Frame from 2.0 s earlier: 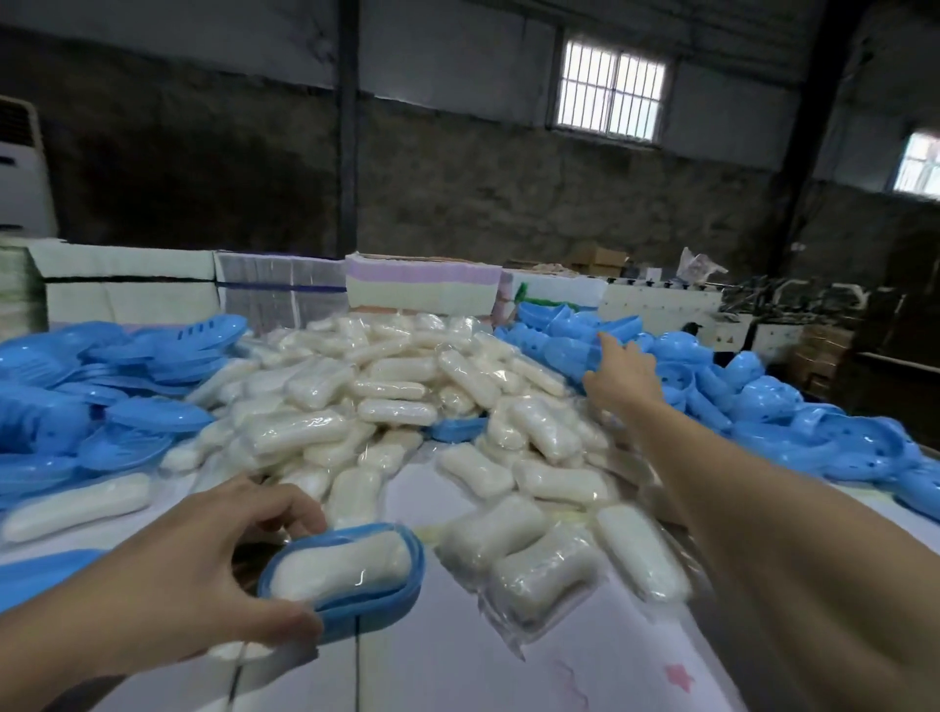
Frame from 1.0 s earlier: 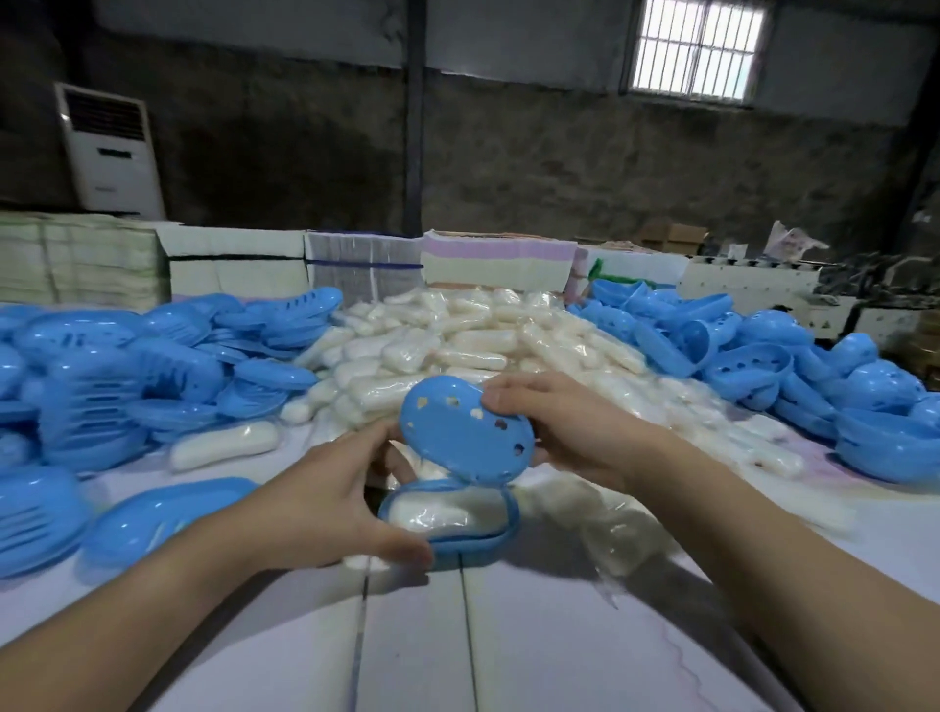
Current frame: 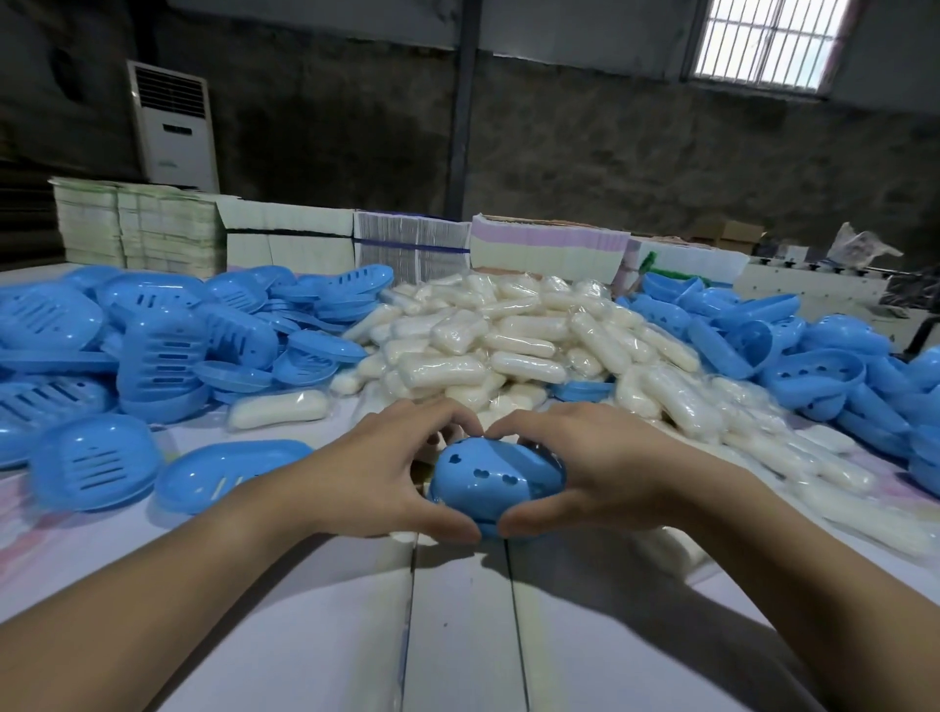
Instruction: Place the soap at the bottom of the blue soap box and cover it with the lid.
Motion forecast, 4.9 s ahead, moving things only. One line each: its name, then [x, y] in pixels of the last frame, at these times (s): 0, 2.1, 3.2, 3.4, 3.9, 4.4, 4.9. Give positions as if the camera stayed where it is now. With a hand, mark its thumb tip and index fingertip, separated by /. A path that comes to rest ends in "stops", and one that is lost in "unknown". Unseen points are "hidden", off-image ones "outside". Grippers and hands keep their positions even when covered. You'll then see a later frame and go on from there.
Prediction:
blue soap box lid with heart holes: [495, 476] hidden outside stops
blue slotted soap box base: [326, 346] [326, 346] [326, 346] [326, 346] [326, 346] [347, 333] [526, 500]
wrapped white soap bar: [680, 401] [680, 401] [680, 401] [680, 401] [680, 401] [680, 401] [641, 392]

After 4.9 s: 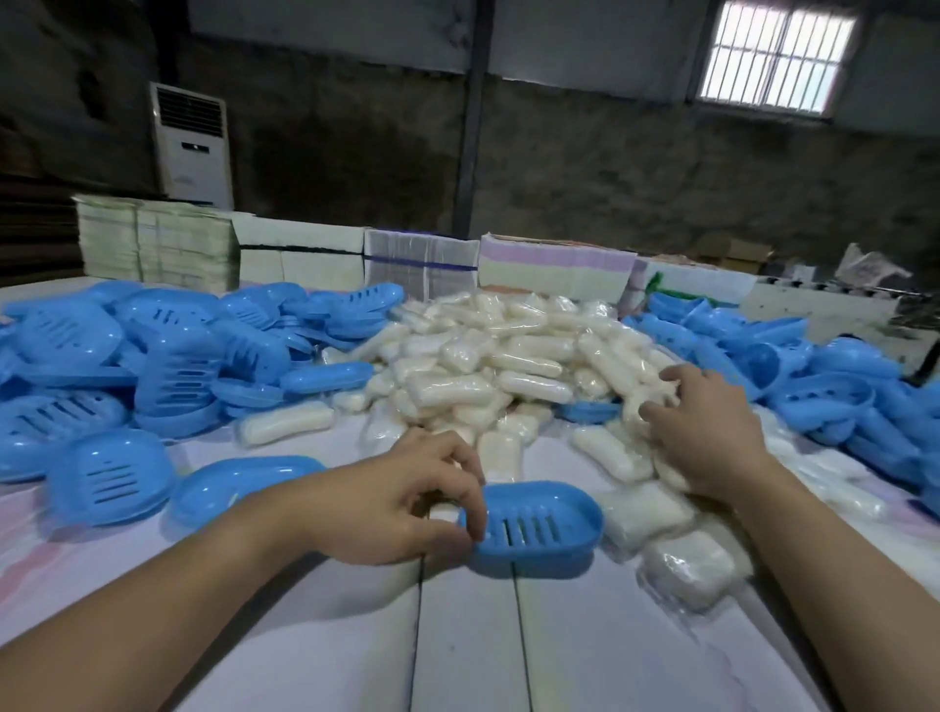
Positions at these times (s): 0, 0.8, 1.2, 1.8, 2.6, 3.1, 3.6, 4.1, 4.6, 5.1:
blue slotted soap box base: [532, 521] [529, 525] [527, 543] [529, 548] [526, 551] [522, 552] [508, 552] [521, 550] [527, 552] [528, 549]
wrapped white soap bar: [648, 412] [563, 394] [503, 506] [525, 514] [526, 521] [525, 520] [508, 525] [523, 522] [529, 522] [529, 535]
blue soap box lid with heart holes: hidden hidden hidden hidden hidden hidden hidden [711, 324] [547, 450] [532, 496]
left hand: [477, 542]/[490, 542] [494, 562]/[494, 472] [496, 560]/[506, 449] [481, 531]/[485, 469] [479, 524]/[494, 494] [466, 521]/[473, 475] [452, 520]/[448, 482] [467, 538]/[470, 485] [473, 536]/[475, 480] [472, 525]/[489, 472]
right hand: [649, 404]/[663, 376] [553, 418]/[554, 373] [499, 521]/[477, 486] [586, 545]/[533, 492] [576, 569]/[514, 484] [696, 368]/[696, 347] [800, 390]/[791, 377] [701, 342]/[708, 340] [578, 404]/[542, 405] [533, 471]/[510, 453]

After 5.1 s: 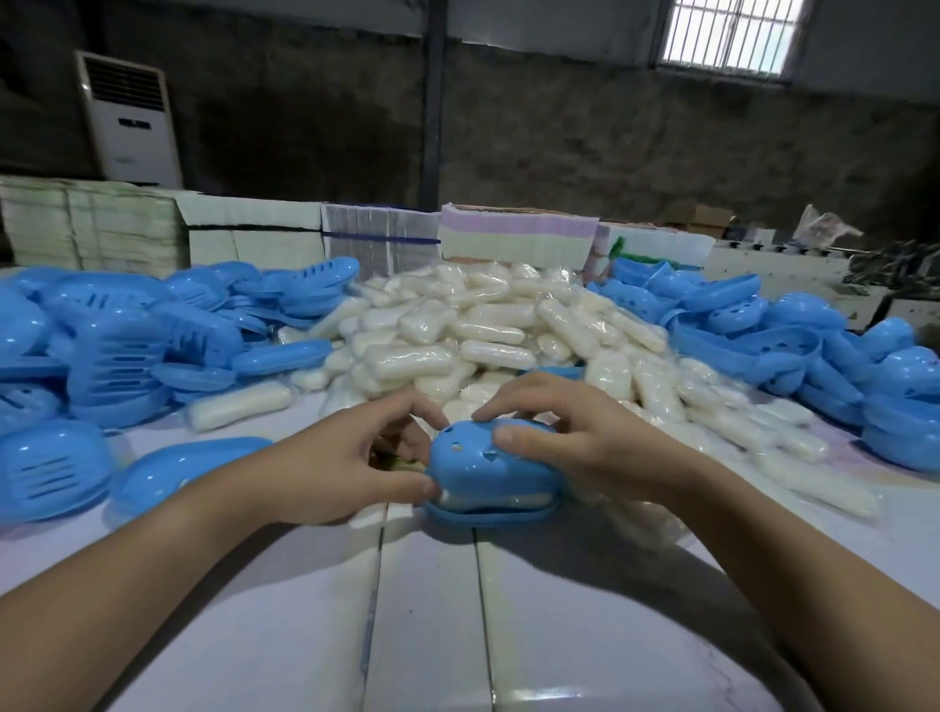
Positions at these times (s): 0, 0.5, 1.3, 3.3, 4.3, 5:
blue slotted soap box base: [492, 512] [483, 515] [479, 451] hidden hidden hidden
blue soap box lid with heart holes: [492, 461] [482, 474] [479, 480] hidden outside hidden
left hand: [434, 494]/[450, 440] [434, 527]/[465, 440] [447, 494]/[464, 445] unknown
right hand: [491, 436]/[470, 420] [484, 509]/[445, 438] [491, 503]/[453, 426] unknown

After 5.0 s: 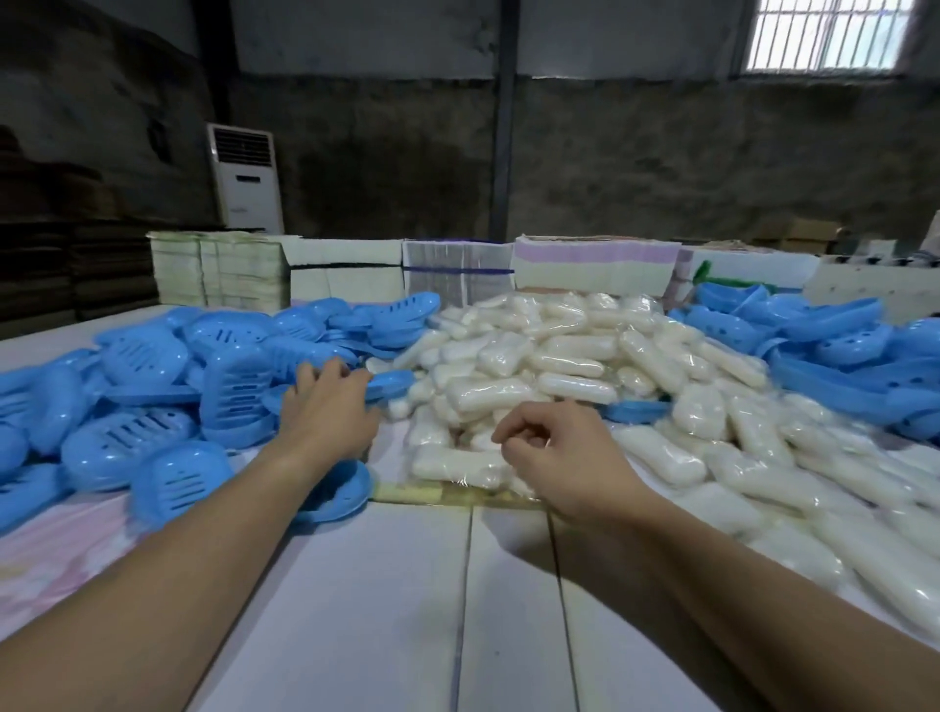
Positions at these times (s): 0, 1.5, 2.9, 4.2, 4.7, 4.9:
blue slotted soap box base: [376, 388] [500, 524] [533, 547] [554, 546] [554, 547] [570, 556]
wrapped white soap bar: [491, 395] [506, 403] [525, 518] [535, 522] [535, 521] [488, 515]
blue soap box lid with heart holes: hidden hidden hidden [826, 374] [602, 437] [568, 495]
left hand: [372, 402]/[370, 381] [489, 564]/[474, 488] [524, 566]/[484, 501] [538, 572]/[520, 479] [535, 574]/[512, 505] [536, 569]/[499, 507]
right hand: [511, 449]/[493, 450] [504, 425]/[533, 397] [573, 535]/[574, 508] [844, 401]/[833, 394] [663, 384]/[635, 367] [617, 430]/[585, 441]

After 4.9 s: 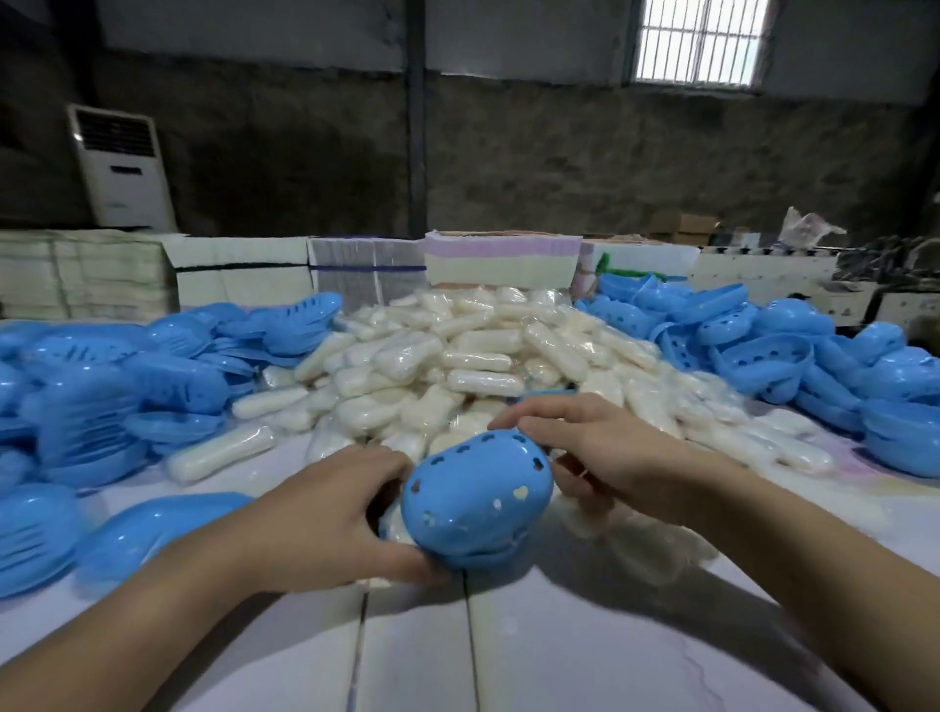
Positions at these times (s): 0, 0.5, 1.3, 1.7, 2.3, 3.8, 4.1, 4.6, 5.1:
blue slotted soap box base: [477, 555] [465, 556] [455, 549] [452, 486] [457, 474] hidden hidden hidden hidden
blue soap box lid with heart holes: [476, 492] [461, 505] [452, 507] [454, 518] [460, 508] hidden hidden hidden outside
left hand: [442, 574]/[406, 513] [448, 567]/[428, 504] [438, 562]/[408, 518] [434, 550]/[429, 467] [444, 521]/[423, 480] unknown
right hand: [520, 421]/[490, 435] [494, 542]/[447, 460] [488, 566]/[441, 457] [492, 537]/[467, 466] [485, 535]/[472, 466] unknown

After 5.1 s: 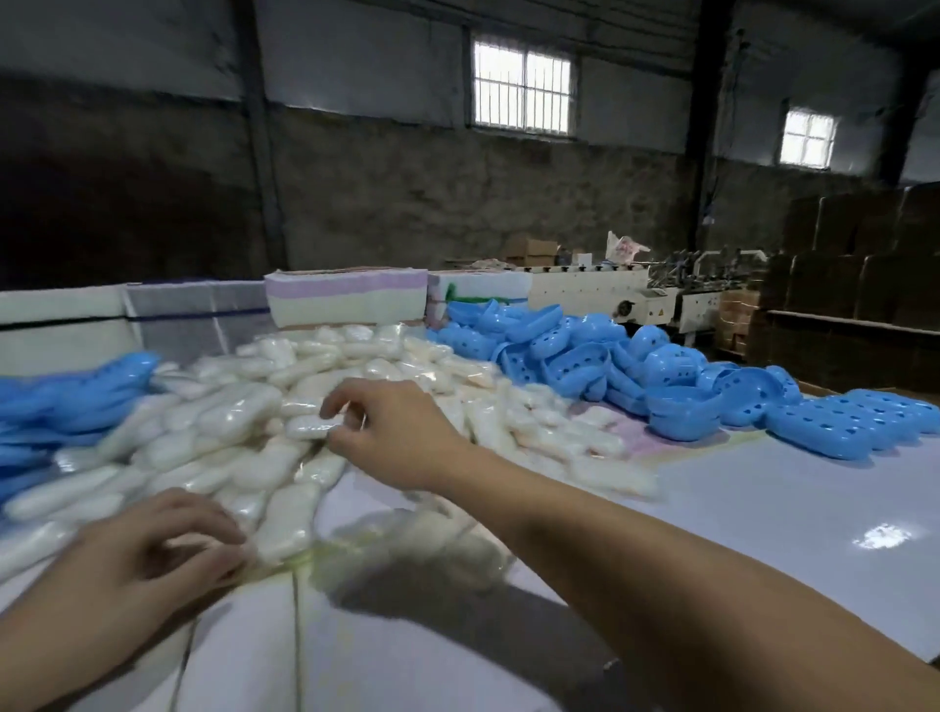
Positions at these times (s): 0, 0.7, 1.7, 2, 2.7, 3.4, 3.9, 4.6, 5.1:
blue slotted soap box base: outside outside [167, 654] [164, 651] [201, 610] [185, 642] [194, 637] [227, 616] hidden
wrapped white soap bar: [286, 521] [286, 521] [286, 521] [292, 508] [308, 474] [272, 572] [272, 571] [281, 567] hidden

